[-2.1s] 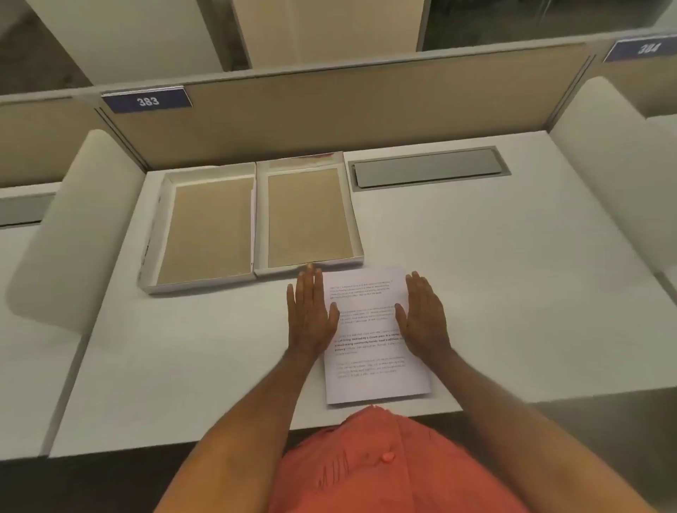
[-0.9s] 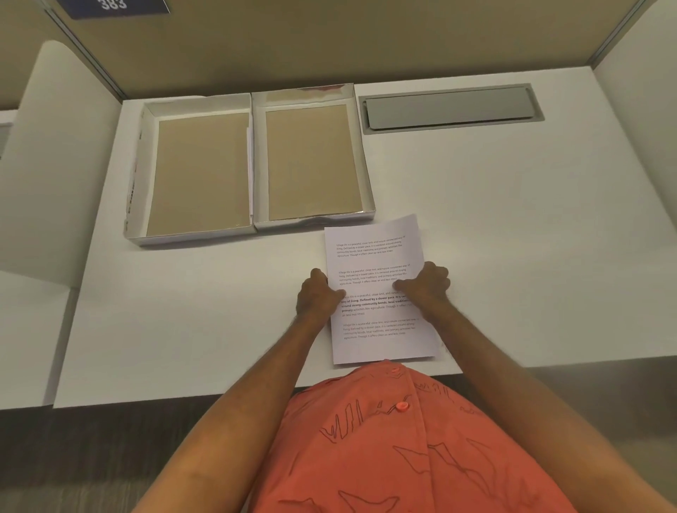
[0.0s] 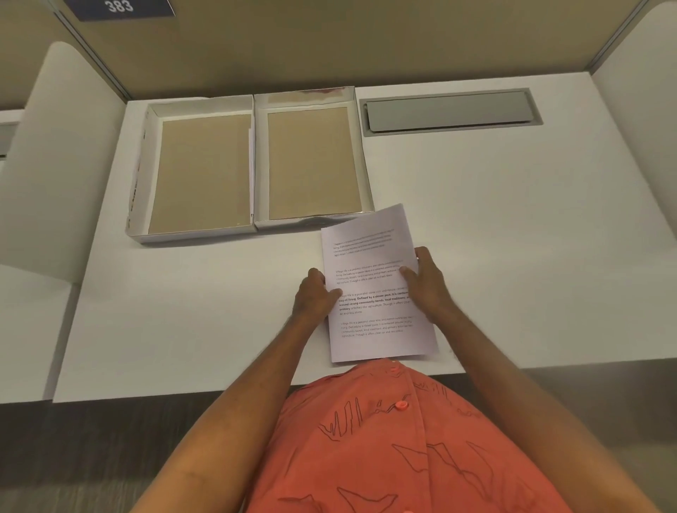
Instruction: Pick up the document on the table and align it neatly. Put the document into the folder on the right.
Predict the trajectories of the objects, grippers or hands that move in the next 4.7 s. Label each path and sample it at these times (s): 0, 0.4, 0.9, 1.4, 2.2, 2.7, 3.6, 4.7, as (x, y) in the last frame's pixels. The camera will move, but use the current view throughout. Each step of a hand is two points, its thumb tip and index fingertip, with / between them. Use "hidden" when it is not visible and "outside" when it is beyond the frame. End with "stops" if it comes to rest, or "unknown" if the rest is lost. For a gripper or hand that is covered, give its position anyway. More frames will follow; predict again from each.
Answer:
stack of printed white paper: (374, 285) (372, 262) (397, 278) (397, 267) (396, 264) (319, 129) (305, 145) (321, 150)
left hand: (339, 289)/(322, 281) (333, 249)/(330, 234) (355, 277)/(352, 254) (353, 266)/(357, 239) (348, 286)/(356, 265) (292, 180)/(287, 165) (285, 178)/(272, 155) (220, 223)/(167, 222)
right hand: (406, 268)/(408, 259) (417, 250)/(416, 237) (437, 286)/(434, 255) (436, 271)/(436, 240) (421, 282)/(414, 264) (373, 168)/(372, 156) (345, 171)/(348, 157) (275, 200)/(277, 182)

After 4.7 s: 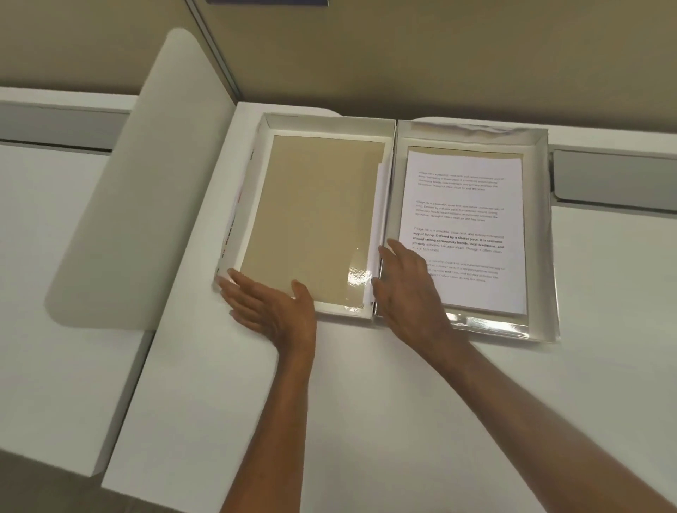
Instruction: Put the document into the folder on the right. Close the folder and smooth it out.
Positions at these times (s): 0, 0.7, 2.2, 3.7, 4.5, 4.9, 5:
hinged cardboard box folder: (386, 220) (356, 207) (415, 199) (434, 213) (427, 221) stops
left hand: (298, 286)/(234, 277) (246, 287)/(190, 276) (342, 267)/(313, 247) (346, 289)/(347, 271) (359, 285)/(344, 257) (380, 296)/(367, 257) (386, 301)/(374, 258)
right hand: (380, 281)/(385, 251) (346, 269)/(352, 236) (498, 261)/(497, 249) (518, 305)/(509, 287) (499, 300)/(516, 279) (488, 302)/(508, 274) (486, 305)/(506, 276)

